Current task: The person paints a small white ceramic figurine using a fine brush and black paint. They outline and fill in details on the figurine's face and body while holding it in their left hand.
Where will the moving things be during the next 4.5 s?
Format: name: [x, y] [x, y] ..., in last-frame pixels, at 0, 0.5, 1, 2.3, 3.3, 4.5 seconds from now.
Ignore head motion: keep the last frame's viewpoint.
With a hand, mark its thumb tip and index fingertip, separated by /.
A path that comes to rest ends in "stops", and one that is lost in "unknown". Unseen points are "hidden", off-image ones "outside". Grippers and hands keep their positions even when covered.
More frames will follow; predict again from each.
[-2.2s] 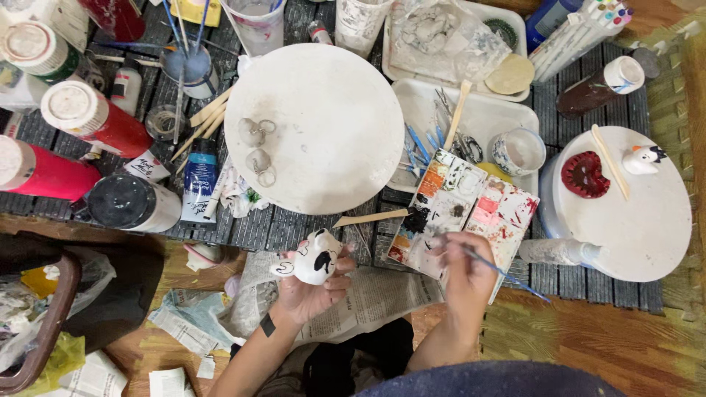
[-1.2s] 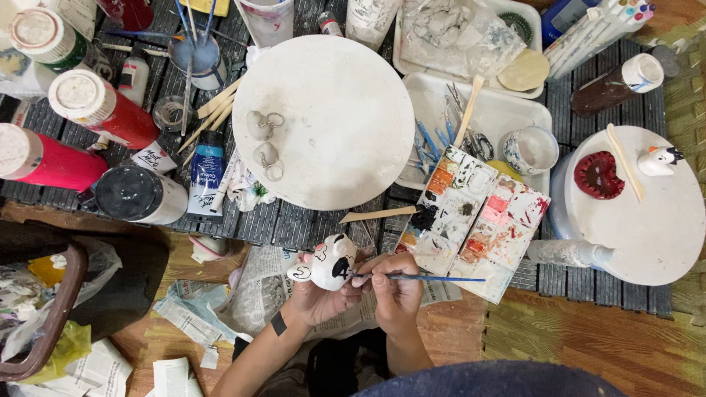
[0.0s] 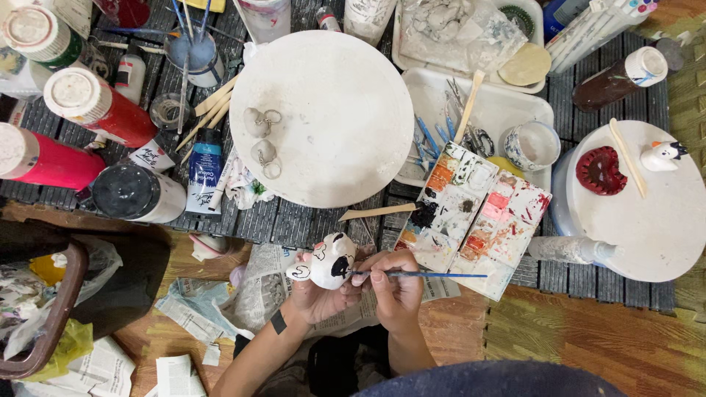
fine blue paintbrush: [417, 273] [418, 271] [418, 271] [418, 268] [420, 267] [463, 249]
right hand: [375, 271]/[380, 268] [378, 268]/[383, 266] [380, 266]/[383, 265] [384, 265]/[388, 264] [382, 260]/[382, 262] [430, 243]/[423, 246]

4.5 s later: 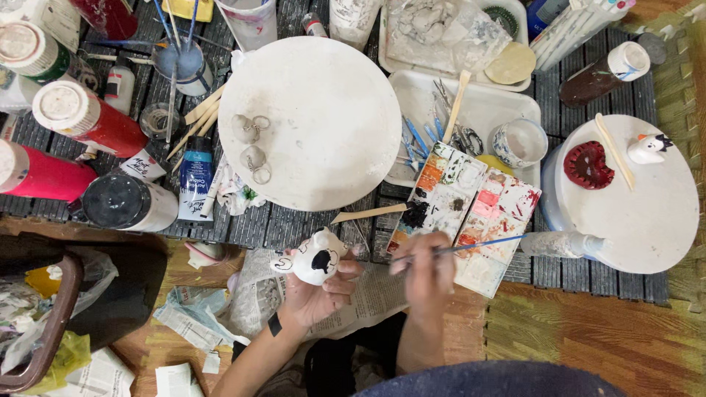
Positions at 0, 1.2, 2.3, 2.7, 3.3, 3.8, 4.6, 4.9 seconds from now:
fine blue paintbrush: [455, 248] [420, 254] [412, 257] [412, 257] [415, 256] [417, 252] [443, 244] [489, 232]
left hand: [285, 251]/[353, 251] [292, 250]/[346, 264] [290, 250]/[348, 257] [291, 248]/[346, 256] [290, 249]/[348, 257] [289, 248]/[343, 255] [281, 259]/[344, 240] [288, 264]/[309, 218]
right hand: [422, 243]/[414, 247] [365, 254]/[368, 253] [365, 258]/[366, 260] [364, 258]/[367, 259] [365, 257]/[367, 258] [371, 249]/[371, 250] [406, 236]/[401, 238] [447, 215]/[448, 216]

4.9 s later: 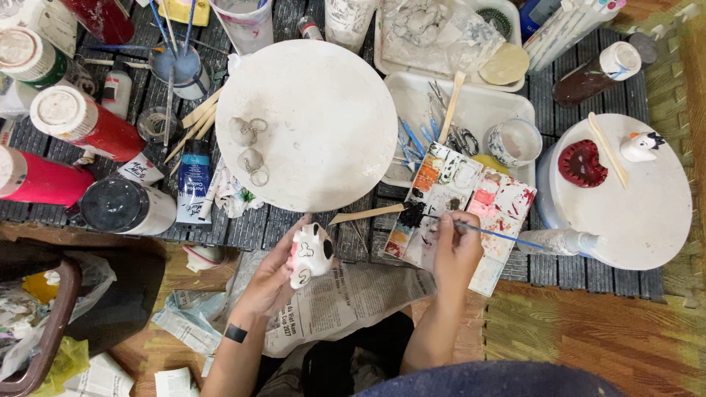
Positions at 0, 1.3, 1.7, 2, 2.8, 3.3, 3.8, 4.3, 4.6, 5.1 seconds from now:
white ceramic figurine with black markings: [312, 253] [319, 268] [319, 272] [321, 273] stops
fine blue paintbrush: [485, 232] [411, 265] stops
left hand: [287, 266]/[307, 220] [292, 276]/[324, 239] [296, 280]/[328, 246] [297, 281]/[327, 251] [298, 281]/[326, 252] [301, 282]/[327, 250] [295, 281]/[331, 249] stops
right hand: [444, 216]/[445, 217] [379, 260]/[376, 263] [373, 265]/[369, 263] stops

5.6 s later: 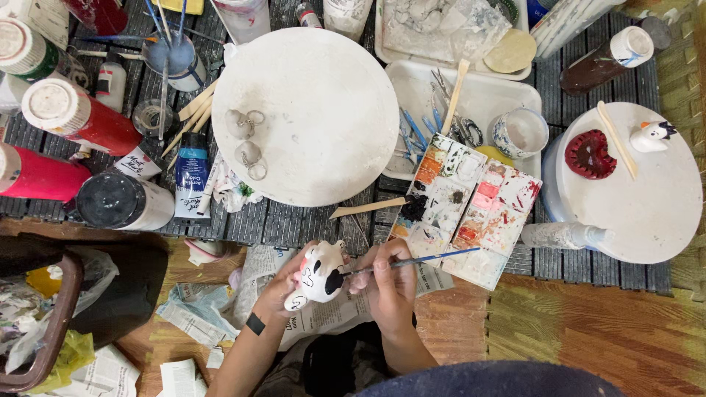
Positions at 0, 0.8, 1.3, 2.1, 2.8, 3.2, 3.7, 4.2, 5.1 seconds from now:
white ceramic figurine with black markings: [319, 273] [318, 276] [322, 269] [326, 263] stops
fine blue paintbrush: [410, 261] [409, 261] [422, 263] [422, 265] [421, 265] [420, 263] [421, 261] stops
left hand: [292, 280]/[331, 243] [285, 272]/[336, 250] [289, 252]/[341, 252] [292, 243]/[344, 248] stops

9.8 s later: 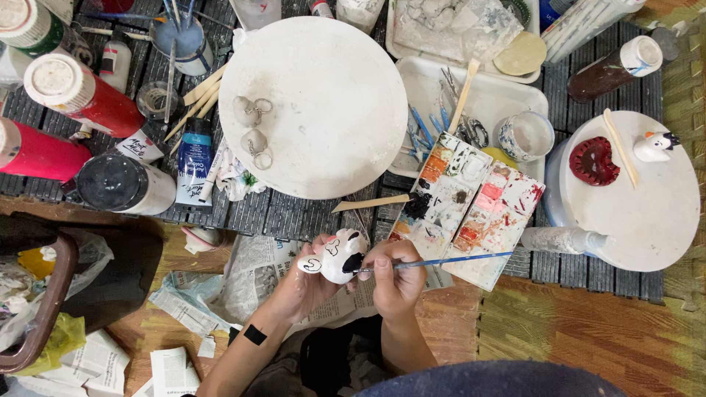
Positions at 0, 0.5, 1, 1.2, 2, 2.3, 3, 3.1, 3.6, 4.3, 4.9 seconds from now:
white ceramic figurine with black markings: [341, 257] [342, 257] [341, 256] [340, 256] [320, 247] [317, 245] [318, 247] [319, 247] [318, 250] [312, 263] [312, 262]
fine blue paintbrush: [432, 261] [432, 261] [433, 257] [446, 264] [407, 260] [398, 277] [396, 290] [396, 290] [400, 276] [395, 275] [394, 275]
left hand: [301, 240]/[339, 245] [303, 240]/[341, 241] [302, 240]/[340, 244] [304, 238]/[338, 243] [280, 248]/[331, 233] [279, 251]/[338, 236] [283, 253]/[333, 236] [285, 252]/[333, 235] [285, 258]/[333, 237] [298, 291]/[302, 255] [298, 289]/[302, 256]
right hand: [381, 256]/[379, 258] [380, 254]/[379, 256] [384, 250]/[381, 255] [410, 251]/[402, 252] [381, 258]/[378, 257] [363, 266]/[369, 260] [351, 271]/[363, 265] [348, 268]/[361, 263] [360, 265]/[370, 262] [359, 269]/[367, 267] [357, 267]/[365, 267]

